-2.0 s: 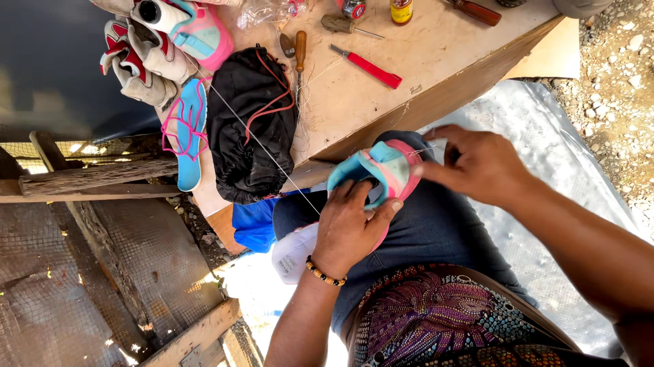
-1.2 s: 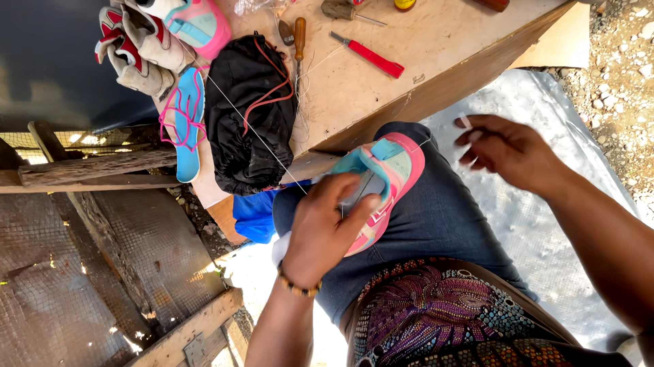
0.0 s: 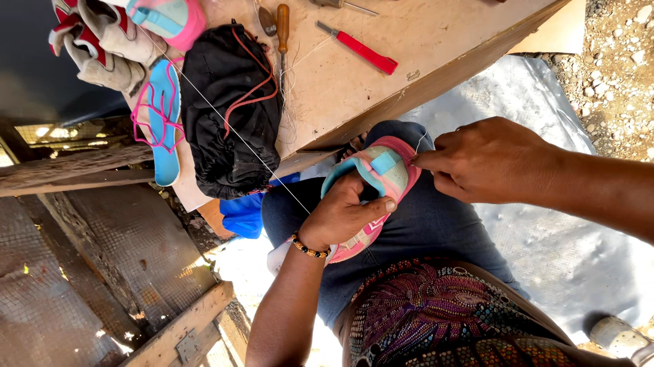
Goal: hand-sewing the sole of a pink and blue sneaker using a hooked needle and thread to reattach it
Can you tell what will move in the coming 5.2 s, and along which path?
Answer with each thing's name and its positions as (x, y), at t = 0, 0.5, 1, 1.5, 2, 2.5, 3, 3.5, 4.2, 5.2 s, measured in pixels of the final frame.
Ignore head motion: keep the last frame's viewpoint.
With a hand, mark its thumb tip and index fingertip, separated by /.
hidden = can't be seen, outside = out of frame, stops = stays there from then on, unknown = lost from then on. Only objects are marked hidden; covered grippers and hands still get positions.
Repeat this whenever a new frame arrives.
pink and blue sneaker: (378, 192) (375, 186) (377, 211) (375, 222) (382, 208) (382, 192) (368, 184) (367, 190) (356, 211) (391, 175)
hooked needle with dark handle: (421, 165) (412, 160) (419, 148) (413, 150) (451, 144) (463, 143) (460, 162) (457, 156) (445, 155) (441, 143)
white sewing thread: (255, 155) (253, 152) (249, 152) (255, 161) (264, 173) (226, 215) (158, 340) (50, 350) (201, 224) (219, 209)
left hand: (394, 202)/(396, 189) (388, 197)/(391, 182) (382, 203)/(373, 201) (371, 245)/(352, 237) (307, 230)/(301, 193) (234, 246)/(261, 241) outside/(141, 366) outside (311, 262)/(311, 256) (411, 207)/(396, 176)
right hand: (437, 174)/(431, 166) (423, 169)/(425, 161) (416, 170)/(406, 161) (413, 167)/(412, 153) (438, 162)/(431, 147) (448, 157)/(445, 145) (445, 167)/(449, 156) (443, 165)/(443, 153) (431, 167)/(433, 154) (433, 157)/(429, 146)

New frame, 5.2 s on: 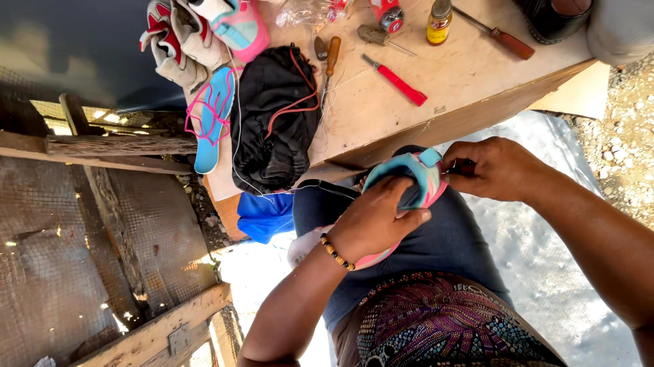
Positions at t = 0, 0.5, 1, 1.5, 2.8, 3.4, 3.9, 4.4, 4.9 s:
pink and blue sneaker: (409, 189) (437, 205) (374, 220) (386, 221) (380, 206) (389, 207) (390, 204) (387, 195) (382, 195)
hooked needle with dark handle: (458, 168) (492, 157) (397, 159) (421, 158) (398, 149) (410, 153) (422, 145) (440, 145) (431, 149)
white sewing thread: (255, 190) (276, 198) (255, 191) (253, 199) (280, 136) (282, 141) (279, 140) (277, 133) (275, 132)
left hand: (424, 215)/(414, 187) (454, 197)/(450, 183) (372, 209)/(368, 187) (384, 213)/(379, 184) (373, 178)/(380, 175) (387, 193)/(385, 193) (379, 177)/(383, 166) (374, 177)/(378, 174) (367, 178)/(362, 161)
right hand: (449, 180)/(446, 170) (479, 165)/(495, 161) (390, 171)/(405, 164) (417, 166)/(433, 159) (397, 157)/(414, 154) (408, 156)/(418, 150) (406, 155)/(422, 146) (432, 148)/(427, 145) (420, 152)/(422, 147)

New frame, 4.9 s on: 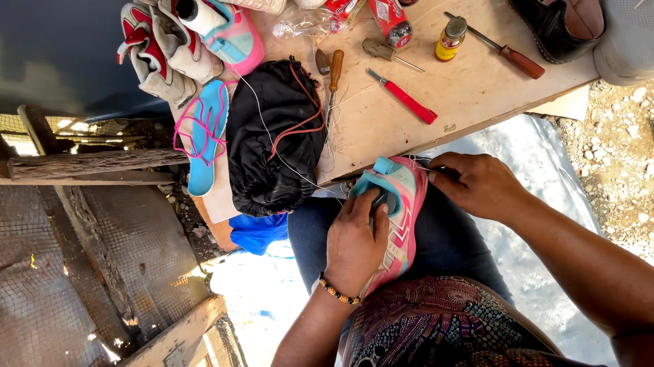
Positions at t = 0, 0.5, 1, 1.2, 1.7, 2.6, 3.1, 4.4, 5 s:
pink and blue sneaker: (396, 222) (392, 224) (394, 223) (394, 222) (394, 224) (387, 227) (388, 227) (392, 221) (374, 219)
hooked needle with dark handle: (441, 171) (523, 108) (434, 153) (429, 157) (475, 122) (439, 160) (438, 160) (429, 151) (388, 149)
white sewing thread: (280, 159) (281, 160) (279, 158) (282, 159) (280, 162) (267, 203) (265, 200) (279, 156) (281, 156)
left hand: (382, 208)/(376, 190) (374, 204)/(366, 219) (379, 206)/(373, 217) (382, 205)/(376, 217) (377, 206)/(368, 220) (299, 226)/(285, 209) (365, 214)/(351, 184) (407, 210)/(381, 203) (367, 198)/(353, 205)
right hand: (432, 175)/(431, 168) (520, 106)/(514, 107) (433, 156)/(426, 146) (423, 161)/(415, 154) (471, 118)/(464, 116) (426, 168)/(424, 158) (425, 166)/(414, 159) (422, 161)/(419, 156) (368, 167)/(386, 147)

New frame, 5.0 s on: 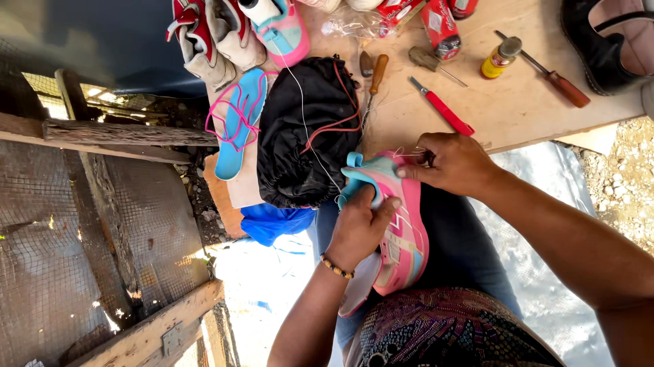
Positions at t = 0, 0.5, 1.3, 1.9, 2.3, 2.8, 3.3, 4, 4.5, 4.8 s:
pink and blue sneaker: (396, 224) (391, 219) (389, 223) (389, 210) (395, 210) (393, 210) (394, 211) (399, 211) (393, 209) (401, 216)
hooked needle with dark handle: (423, 157) (426, 152) (470, 156) (430, 209) (439, 185) (425, 177) (420, 177) (400, 171) stops
white sewing thread: (313, 151) (318, 162) (319, 163) (319, 154) stops
left hand: (396, 203)/(379, 208) (347, 207)/(341, 213) (372, 214)/(357, 202) (390, 211)/(368, 220) (384, 200)/(383, 188) (384, 200)/(386, 187) (381, 200)/(385, 186) (389, 203)/(390, 185) (387, 196)/(389, 179) (392, 201)/(394, 185)
right hand: (401, 173)/(420, 155) (405, 174)/(425, 163) (448, 154)/(456, 146) (422, 214)/(419, 185) (433, 197)/(422, 171) (426, 181)/(407, 166) (423, 182)/(409, 170) (407, 173)/(421, 177) (404, 175)/(400, 167) (400, 177)/(391, 168)

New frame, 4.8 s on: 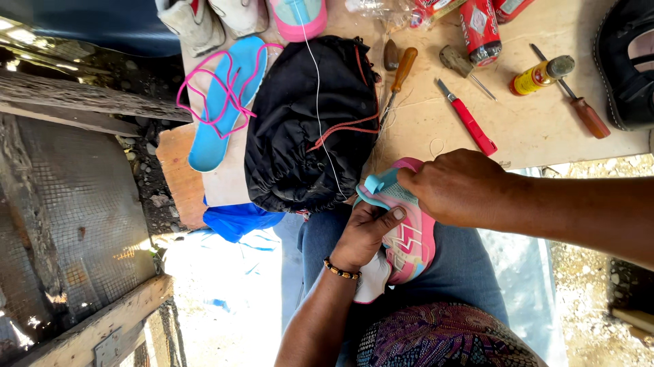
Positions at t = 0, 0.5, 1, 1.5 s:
white sewing thread: (323, 145) (323, 145) (322, 142) (327, 161)
left hand: (402, 210)/(405, 192) (390, 221)/(391, 219) (375, 215)/(366, 182) (344, 241)/(351, 239)
right hand: (425, 188)/(412, 175) (435, 191)/(435, 177) (441, 186)/(450, 177) (436, 187)/(446, 178)

